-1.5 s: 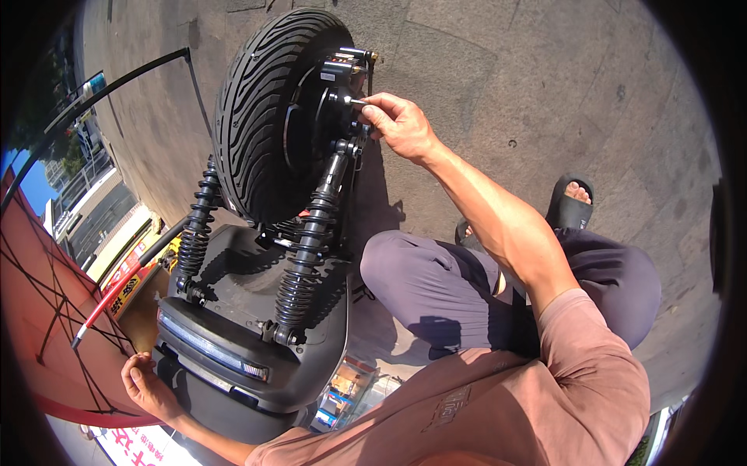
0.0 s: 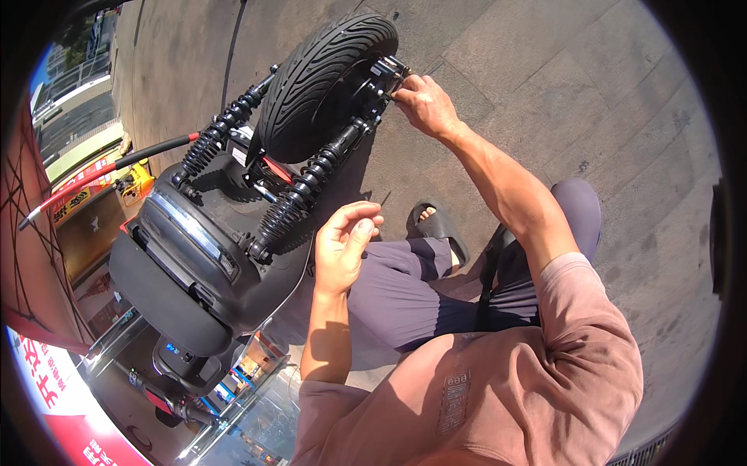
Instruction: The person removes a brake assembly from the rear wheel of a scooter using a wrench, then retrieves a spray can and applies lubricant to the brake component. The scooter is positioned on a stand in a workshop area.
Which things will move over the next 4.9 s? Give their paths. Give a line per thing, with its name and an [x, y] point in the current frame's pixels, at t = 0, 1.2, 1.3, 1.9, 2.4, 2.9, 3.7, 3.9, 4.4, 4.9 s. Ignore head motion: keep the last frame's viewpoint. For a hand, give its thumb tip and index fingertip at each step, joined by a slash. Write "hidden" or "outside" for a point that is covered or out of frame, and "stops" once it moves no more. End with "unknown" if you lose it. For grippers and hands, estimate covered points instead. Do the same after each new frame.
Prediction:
black L-shaped hex key: [391, 97] [424, 85] [422, 87] [417, 85] [419, 80] [425, 74] [428, 70] [415, 77] [394, 100] [372, 123]
left hand: [369, 220]/[373, 209] [398, 101]/[406, 100] [398, 103]/[405, 102] [389, 103]/[395, 101] [389, 99]/[397, 95] [413, 82]/[405, 89] [419, 76]/[411, 86] [413, 79]/[424, 78] [386, 112]/[401, 104] [392, 111]/[408, 108]
right hand: [401, 101]/[396, 96] [439, 61]/[433, 62] [437, 63]/[431, 64] [435, 63]/[427, 67] [445, 43]/[434, 48] [442, 36]/[444, 51] [432, 32]/[433, 44] [418, 34]/[414, 46] [363, 148]/[345, 141] [377, 133]/[365, 130]

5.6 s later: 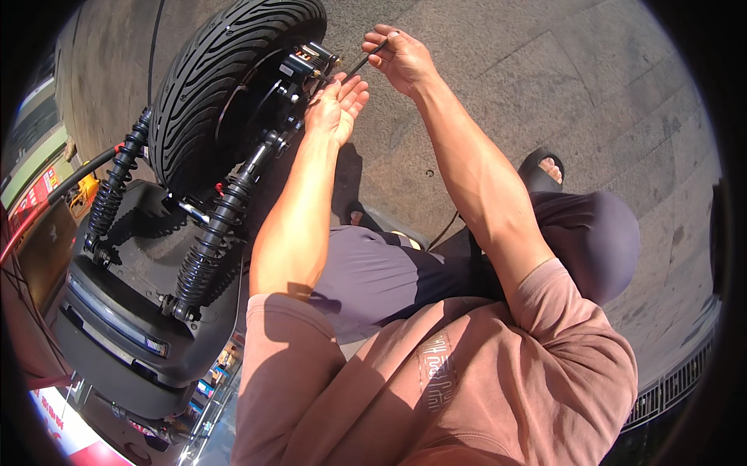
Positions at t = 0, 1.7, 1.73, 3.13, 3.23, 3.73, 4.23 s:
black L-shaped hex key: [360, 64] [360, 59] [359, 60] [370, 56] [371, 53] [325, 92] [337, 87]
left hand: [335, 80]/[344, 75] [340, 71]/[358, 78] [340, 71]/[358, 77] [313, 36]/[326, 39] [319, 35]/[326, 38] [305, 65]/[352, 72] [311, 111]/[336, 103]
right hand: [390, 31]/[376, 29] [383, 22]/[375, 21] [384, 22]/[377, 20] [377, 11]/[387, 17] [378, 13]/[387, 16] [322, 104]/[318, 90] [351, 55]/[338, 57]

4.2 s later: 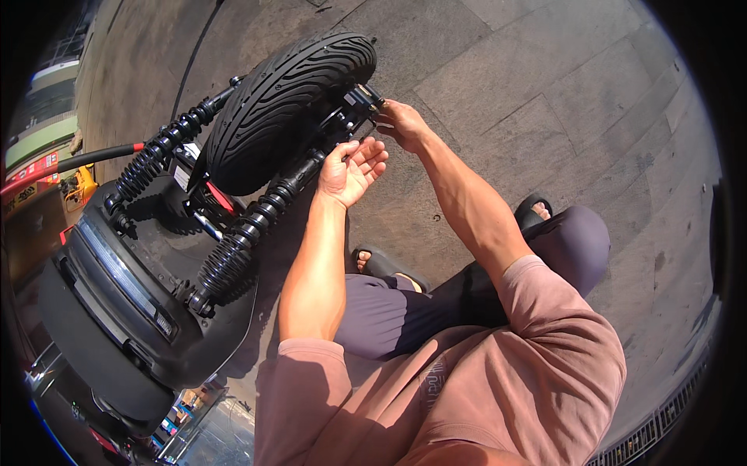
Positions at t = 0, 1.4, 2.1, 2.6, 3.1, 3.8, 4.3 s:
black L-shaped hex key: [370, 129] [359, 137] [355, 143] [355, 144] [389, 137] [393, 144] [396, 142]
left hand: [354, 142]/[373, 140] [345, 140]/[362, 155] [338, 148]/[357, 156] [338, 148]/[356, 153] [383, 145]/[381, 140] [381, 125]/[383, 136] [384, 117]/[388, 129]
right hand: [386, 104]/[374, 104] [372, 122]/[371, 129] [369, 124]/[368, 129] [369, 121]/[365, 123] [391, 125]/[386, 125] [409, 158]/[406, 165] [410, 150]/[407, 166]

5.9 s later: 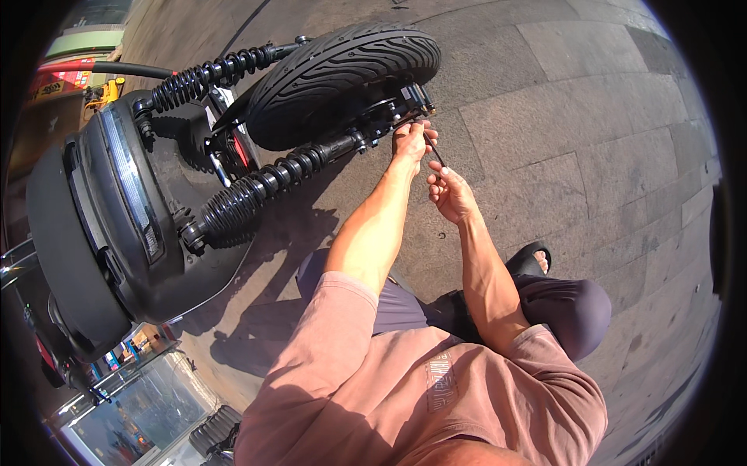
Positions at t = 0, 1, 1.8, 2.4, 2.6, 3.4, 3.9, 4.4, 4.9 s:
right hand: [443, 168]/[431, 163] [432, 158]/[426, 162] [430, 155]/[426, 160] [440, 151]/[441, 158] [443, 150]/[446, 157] [436, 154]/[441, 153] stops

